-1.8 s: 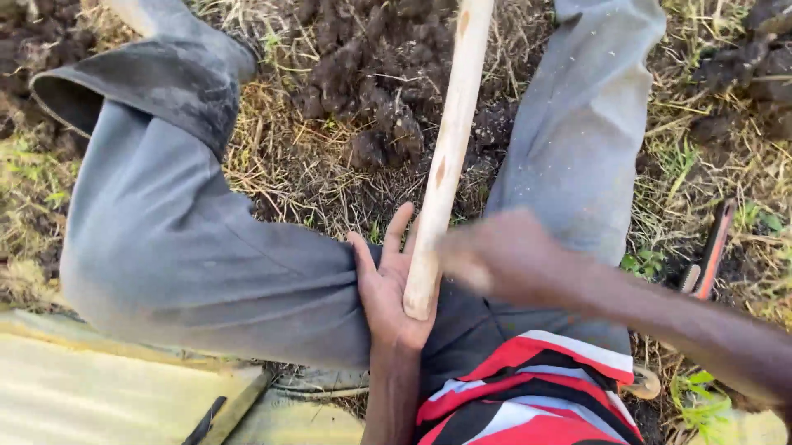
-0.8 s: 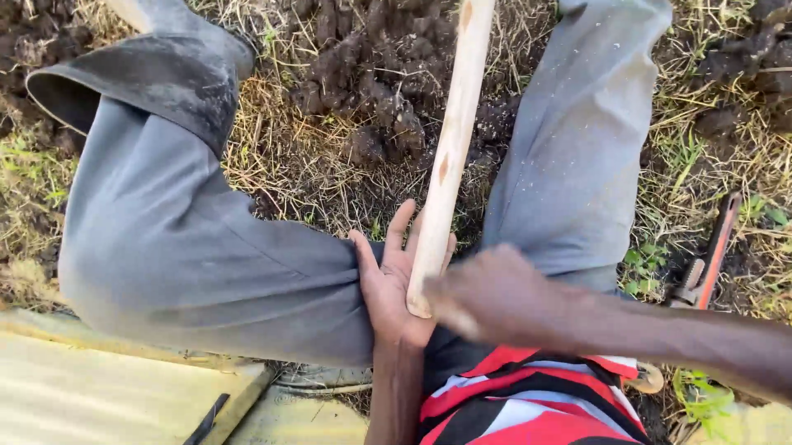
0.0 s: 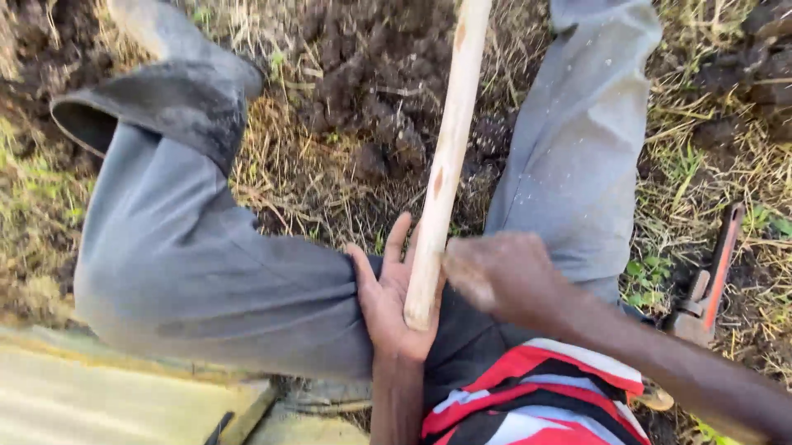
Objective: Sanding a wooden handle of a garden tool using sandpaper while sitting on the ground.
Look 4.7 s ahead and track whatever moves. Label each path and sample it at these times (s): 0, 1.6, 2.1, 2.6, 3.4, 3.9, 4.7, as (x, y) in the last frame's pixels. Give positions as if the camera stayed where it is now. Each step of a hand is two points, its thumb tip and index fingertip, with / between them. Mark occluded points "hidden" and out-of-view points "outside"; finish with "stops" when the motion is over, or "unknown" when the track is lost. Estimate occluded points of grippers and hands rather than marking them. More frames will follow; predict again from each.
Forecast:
forked hoe with wooden handle: (450, 146) (459, 124) (459, 124) (459, 124) (457, 44) (484, 37) (482, 53)
small brown sandpaper piece: (445, 256) (451, 257) (455, 263) (461, 264) (464, 270) (487, 256) (505, 221)
right hand: (451, 283)/(455, 260) (466, 259)/(443, 254) (467, 265)/(445, 259) (473, 272)/(444, 271) (473, 283)/(458, 281) (495, 268)/(488, 262) (515, 220)/(488, 224)

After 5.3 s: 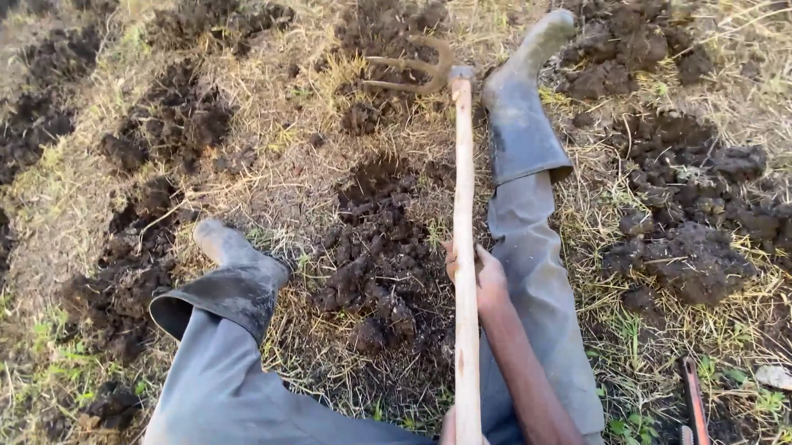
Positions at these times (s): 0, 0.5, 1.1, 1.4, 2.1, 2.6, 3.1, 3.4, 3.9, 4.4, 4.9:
forked hoe with wooden handle: (464, 229) (504, 186) (468, 186) (455, 174) (458, 239) (471, 217) (471, 231) (472, 247) (467, 245) stops
small brown sandpaper piece: (504, 268) (528, 176) (491, 189) (478, 193) (445, 298) (466, 350) hidden hidden hidden hidden (455, 297)
left hand: (482, 428)/(472, 400) outside/(520, 385) (482, 374)/(485, 369) (422, 348)/(461, 332) (396, 344)/(437, 320) (404, 344)/(448, 322) (397, 339)/(443, 315) (398, 338)/(445, 316) (393, 348)/(443, 325) (397, 337)/(443, 311) (397, 347)/(445, 322)
right hand: (478, 243)/(459, 240) (538, 176)/(517, 178) (486, 179)/(475, 176) (483, 204)/(473, 205) (455, 313)/(455, 294) (482, 351)/(478, 338) (467, 311)/(472, 298) (476, 336)/(468, 321) (474, 369)/(468, 353) (472, 348)/(460, 329) (475, 326)/(466, 308)

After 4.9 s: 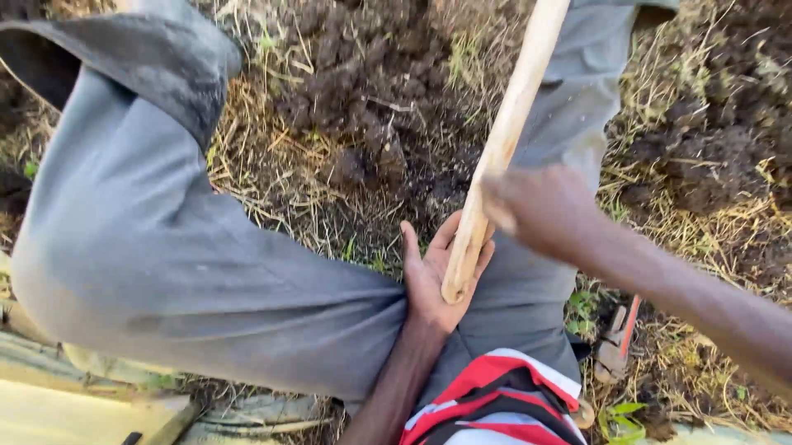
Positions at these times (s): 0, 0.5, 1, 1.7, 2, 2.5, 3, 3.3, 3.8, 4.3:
forked hoe with wooden handle: (507, 130) (501, 127) (503, 136) (498, 150) (496, 146) (500, 135) (492, 142) (497, 138) (501, 140) (503, 129)
small brown sandpaper piece: (484, 185) (441, 274) (476, 209) (470, 202) (460, 225) (461, 239) (453, 252) (445, 267) (487, 165) (463, 224)
right hand: (497, 227)/(490, 202) (459, 288)/(462, 270) (486, 235)/(487, 216) (479, 246)/(496, 230) (475, 249)/(482, 233) (477, 269)/(486, 248) (473, 268)/(480, 251) (474, 281)/(474, 273) (486, 200)/(504, 198) (481, 247)/(473, 223)

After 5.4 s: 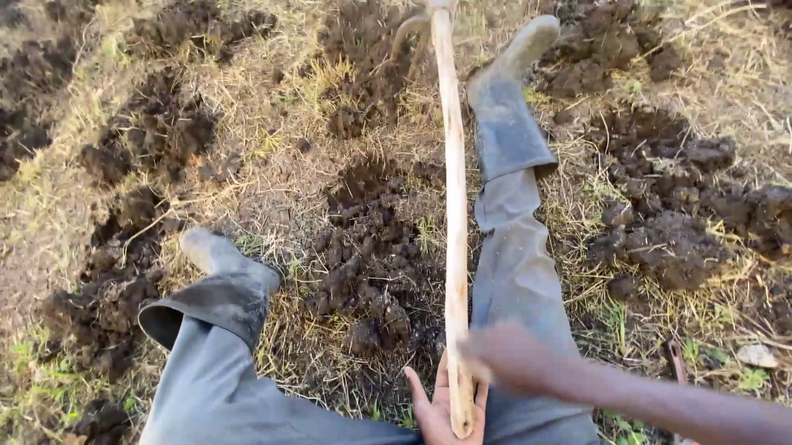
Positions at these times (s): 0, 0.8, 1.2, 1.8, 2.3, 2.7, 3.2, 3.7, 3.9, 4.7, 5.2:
forked hoe with wooden handle: (455, 198) (457, 214) (457, 217) (449, 209) (455, 222) (461, 226) (459, 216) (456, 225) (459, 235) (459, 229) (462, 235)
small brown sandpaper piece: (464, 350) (451, 389) (454, 379) (446, 358) (457, 354) (465, 340) (466, 320) (466, 373) (466, 329) (471, 365) (474, 337)
left hand: (403, 371)/(452, 345) (395, 354)/(445, 327) (397, 351)/(445, 320) (396, 350)/(446, 319) (397, 336)/(444, 310) (403, 343)/(453, 314) (401, 342)/(447, 316) (395, 334)/(446, 304) (398, 339)/(449, 311) (400, 338)/(456, 307) (409, 338)/(462, 308)
right hand: (476, 367)/(475, 354) (471, 396)/(470, 385) (473, 387)/(470, 377) (458, 370)/(458, 361) (477, 374)/(461, 355) (475, 358)/(474, 343) (476, 342)/(479, 333) (481, 386)/(475, 371) (485, 351)/(480, 336) (487, 375)/(485, 356) (485, 362)/(485, 345)

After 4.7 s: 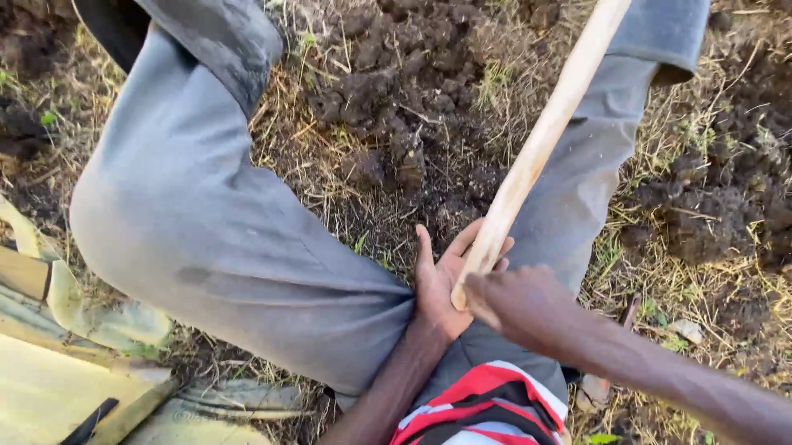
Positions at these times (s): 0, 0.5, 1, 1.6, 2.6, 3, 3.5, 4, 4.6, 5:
forked hoe with wooden handle: (546, 133) (544, 143) (538, 148) (549, 143) (549, 148) (545, 149) (543, 152) (550, 151) (544, 144) (537, 157)
small brown sandpaper piece: (468, 283) (486, 259) (473, 296) (502, 274) (506, 256) (508, 262) (504, 254) (517, 237) (503, 262) (488, 253)
left hand: (410, 229)/(484, 220) (419, 232)/(489, 225) (434, 231)/(487, 223) (481, 267)/(511, 261) (489, 262)/(505, 258) (491, 260)/(506, 262) (485, 256)/(498, 256) (506, 313)/(495, 239) (505, 301)/(491, 245) (505, 297)/(493, 247)
right hand: (483, 301)/(484, 280) (489, 289)/(491, 270) (487, 304)/(479, 290) (511, 271)/(499, 298) (502, 276)/(497, 283) (504, 270)/(526, 254) (511, 259)/(514, 262) (522, 242)/(524, 250) (505, 271)/(502, 276) (503, 271)/(503, 274)

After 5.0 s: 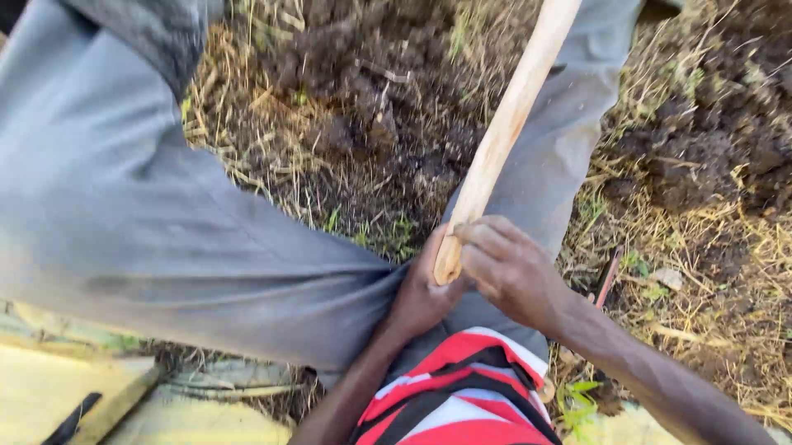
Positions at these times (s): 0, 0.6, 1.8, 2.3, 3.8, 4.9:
forked hoe with wooden handle: (505, 126) (501, 126) (491, 139) (502, 126) (475, 160) (506, 121)
small brown sandpaper piece: (454, 235) (489, 191) hidden hidden hidden (526, 213)
left hand: (474, 277)/(461, 225) (468, 280)/(454, 230) (462, 292)/(437, 226) (473, 284)/(455, 232) (464, 291)/(446, 231) (464, 297)/(447, 237)
right hand: (470, 253)/(470, 257) (499, 226)/(493, 238) (476, 277)/(472, 273) (473, 262)/(476, 249) (459, 280)/(455, 273) (515, 230)/(532, 245)

